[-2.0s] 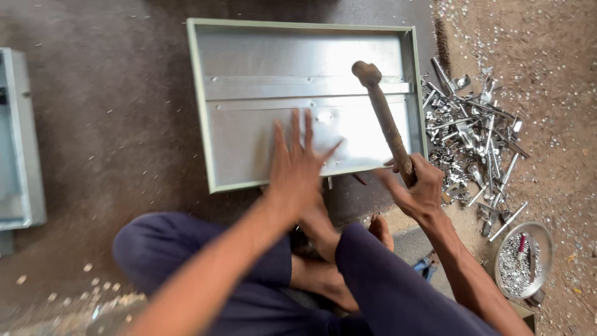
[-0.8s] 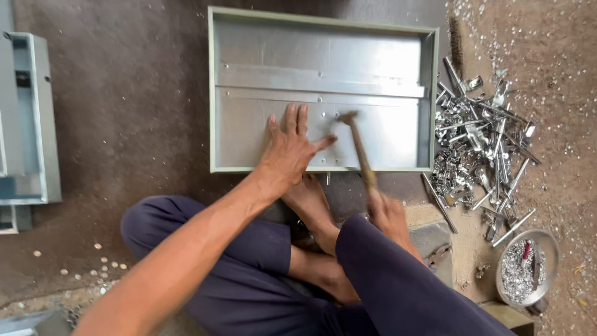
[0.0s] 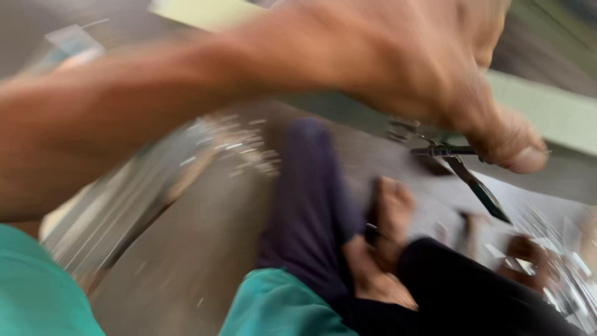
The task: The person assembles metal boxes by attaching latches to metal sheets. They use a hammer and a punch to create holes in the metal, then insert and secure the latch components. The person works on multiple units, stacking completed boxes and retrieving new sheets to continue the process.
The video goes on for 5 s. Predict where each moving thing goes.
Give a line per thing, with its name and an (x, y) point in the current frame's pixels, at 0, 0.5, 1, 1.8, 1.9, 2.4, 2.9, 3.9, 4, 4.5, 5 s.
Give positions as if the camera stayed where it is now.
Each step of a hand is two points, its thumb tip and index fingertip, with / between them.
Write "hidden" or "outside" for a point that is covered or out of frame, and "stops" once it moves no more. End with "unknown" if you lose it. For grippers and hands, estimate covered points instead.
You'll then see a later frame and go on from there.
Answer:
green-rimmed metal box lid: (209, 133) outside (12, 152) (39, 119) (39, 119) hidden hidden hidden hidden hidden hidden
plain silver sheet-metal lid: hidden hidden hidden outside outside outside (435, 108) (398, 127) (396, 127) (393, 113) (393, 113)
right hand: (425, 194)/(432, 197) (365, 89)/(361, 77) (366, 129)/(353, 118) outside outside (534, 53)/(537, 45) (430, 139)/(448, 130) (440, 205)/(440, 205) (441, 204)/(442, 204) (483, 263)/(483, 264) (502, 256)/(502, 261)

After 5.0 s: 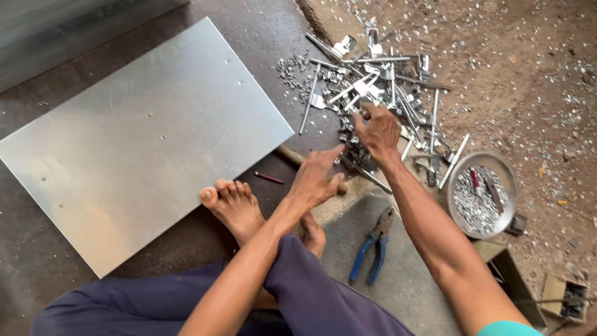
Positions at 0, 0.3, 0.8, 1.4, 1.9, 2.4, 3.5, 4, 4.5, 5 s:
wooden-handled hammer: (296, 159) (296, 159) (296, 159) (334, 188) (331, 167) (363, 201) (324, 212) stops
plain silver sheet-metal lid: (149, 143) (149, 143) (149, 143) (149, 143) (149, 143) (149, 143) (149, 143) (149, 143) (157, 146) (119, 154)
steel latch bolt with hasp: (369, 175) (369, 175) (369, 175) (369, 175) (369, 175) (369, 175) (369, 175) (369, 175) (345, 163) (343, 106)
left hand: (339, 174)/(336, 145) (274, 195)/(277, 181) (287, 180)/(282, 167) (284, 170)/(291, 160) (291, 170)/(298, 151) (312, 155)/(312, 143) (299, 155)/(303, 155) (166, 159)/(157, 149) (80, 196)/(77, 200) (101, 223)/(89, 203)
right hand: (357, 112)/(363, 113) (351, 105)/(354, 99) (324, 110)/(322, 111) (347, 210)/(349, 212) (336, 191)/(335, 187) (377, 222)/(385, 210) (357, 171)/(357, 169) (348, 152)/(325, 154) (348, 154)/(327, 158) (318, 140)/(321, 140)

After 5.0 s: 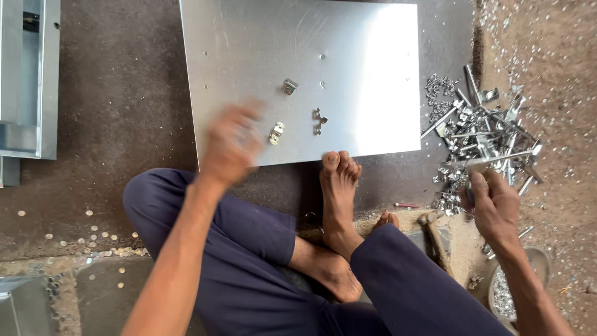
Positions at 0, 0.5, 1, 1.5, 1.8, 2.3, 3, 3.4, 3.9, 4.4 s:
steel latch bolt with hasp: (490, 161) (369, 117) (342, 177) (346, 180) (350, 164) (350, 104) (307, 126) stops
small steel latch guide bracket: (276, 133) (297, 145) (331, 212) (331, 218) (327, 195) (304, 121) (295, 158) (302, 159) (301, 148) (303, 147)
small steel latch guide bracket: (319, 121) (319, 121) (324, 121) (332, 134) (348, 143) (364, 98) (308, 113) stops
small steel latch staple: (290, 87) (290, 87) (290, 87) (290, 87) (309, 106) (340, 139) (327, 143) stops
left hand: (250, 135)/(255, 111) (302, 134)/(299, 122) (324, 125)/(329, 114) (325, 134)/(333, 130) (309, 115)/(312, 95) (325, 151)/(331, 144) (233, 116)/(226, 99) (295, 158)/(297, 150) (299, 150)/(299, 142) (300, 150)/(299, 143)
right hand: (467, 180)/(461, 179) (365, 154)/(355, 152) (360, 179)/(359, 189) (361, 186)/(353, 189) (372, 170)/(360, 180) (352, 138)/(340, 126) (330, 140)/(323, 128) (324, 150)/(316, 130) (334, 148)/(318, 129) (336, 150)/(319, 130)

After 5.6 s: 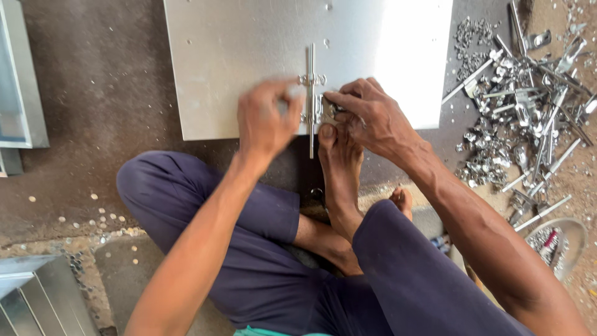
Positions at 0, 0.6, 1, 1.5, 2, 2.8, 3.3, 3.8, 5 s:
steel latch bolt with hasp: (313, 103) (330, 102) (324, 103) (316, 99) (310, 100) (305, 99) stops
small steel latch guide bracket: (312, 79) (329, 54) (321, 52) (317, 50) (312, 50) (311, 49) stops
short red pencil: hidden hidden (426, 175) (394, 114) (338, 116) (328, 119) (304, 117) (322, 46) (352, 54)
left hand: (308, 100)/(301, 81) (330, 51)/(315, 22) (322, 62)/(314, 39) (321, 112)/(318, 40) (316, 110)/(315, 39) (315, 108)/(312, 40) (314, 107)/(311, 41) (313, 103)/(310, 40) (306, 98)/(309, 44)
right hand: (351, 116)/(330, 95) (376, 120)/(364, 97) (435, 182)/(427, 169) (391, 121)/(393, 112) (338, 120)/(336, 108) (322, 123)/(322, 113) (308, 124)/(305, 112) (326, 45)/(324, 42) (343, 62)/(339, 55)

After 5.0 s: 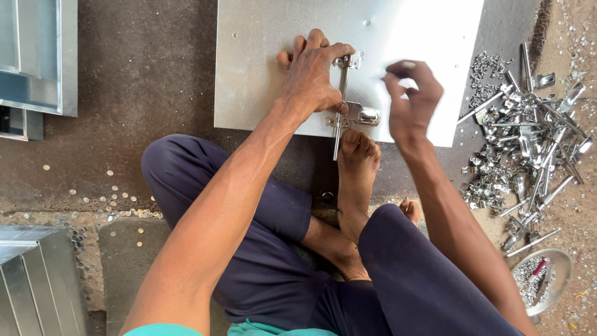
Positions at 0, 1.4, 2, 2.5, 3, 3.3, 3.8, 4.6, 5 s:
wooden-handled hammer: (465, 220) (465, 220) hidden hidden hidden hidden hidden hidden (471, 248)
plain silver sheet-metal lid: (345, 54) (345, 54) (345, 54) (345, 54) (345, 54) (353, 57) (376, 57) (384, 69) (384, 69)
steel latch bolt with hasp: (341, 106) (381, 105) (372, 103) (397, 73) (333, 150) (375, 189) stops
small steel latch guide bracket: (348, 62) (356, 56) (356, 56) (355, 64) (355, 127) (355, 167) (355, 167) hidden hidden
small steel latch staple: (368, 117) (376, 114) (377, 115) (386, 112) hidden hidden hidden hidden hidden
short red pencil: (397, 71) (398, 130) (394, 111) (425, 150) (463, 161) stops
left hand: (340, 107)/(351, 56) (371, 126)/(373, 110) (370, 125)/(373, 108) (335, 108)/(352, 75) (327, 170)/(339, 159) (288, 138)/(297, 143) (311, 117)/(314, 124) (333, 176)/(321, 177) (344, 219)/(339, 207)
right hand: (385, 77)/(382, 70) (387, 132)/(389, 121) (389, 121)/(392, 112) (407, 148)/(416, 135) (463, 149)/(468, 150) (471, 156)/(455, 162) (488, 131)/(483, 142) (465, 171)/(458, 170) (448, 268)/(481, 269)

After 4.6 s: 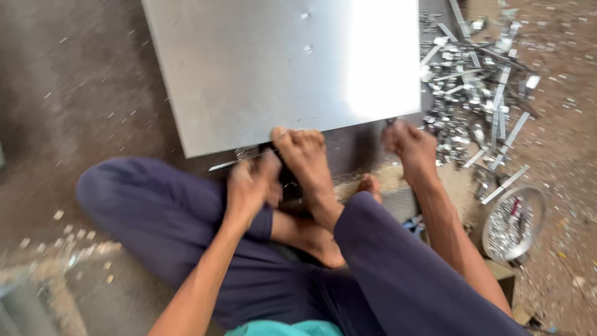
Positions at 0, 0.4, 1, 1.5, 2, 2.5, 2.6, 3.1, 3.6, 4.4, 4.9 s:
wooden-handled hammer: hidden (422, 200) (390, 178) (354, 152) (381, 160) (455, 186) (371, 139) (402, 155) (420, 143) (453, 149) (393, 130)
round-headed steel punch: hidden (297, 199) (289, 109) (291, 112) (287, 101) (315, 99) (315, 99) (320, 81) (335, 89) (337, 97) (321, 83)
left hand: (276, 169)/(267, 173) (297, 206)/(293, 197) (296, 114)/(292, 112) (296, 115)/(292, 113) (302, 112)/(300, 107) (317, 109)/(313, 102) (319, 106)/(317, 99) (328, 97)/(326, 90) (334, 101)/(332, 91) (338, 108)/(335, 98) (312, 95)/(315, 93)
right hand: (397, 132)/(392, 133) (410, 224)/(438, 217) (397, 222)/(400, 200) (382, 195)/(379, 187) (390, 198)/(383, 185) (424, 205)/(415, 194) (399, 193)/(392, 188) (403, 196)/(400, 187) (414, 190)/(407, 180) (435, 197)/(425, 187) (399, 173)/(396, 173)

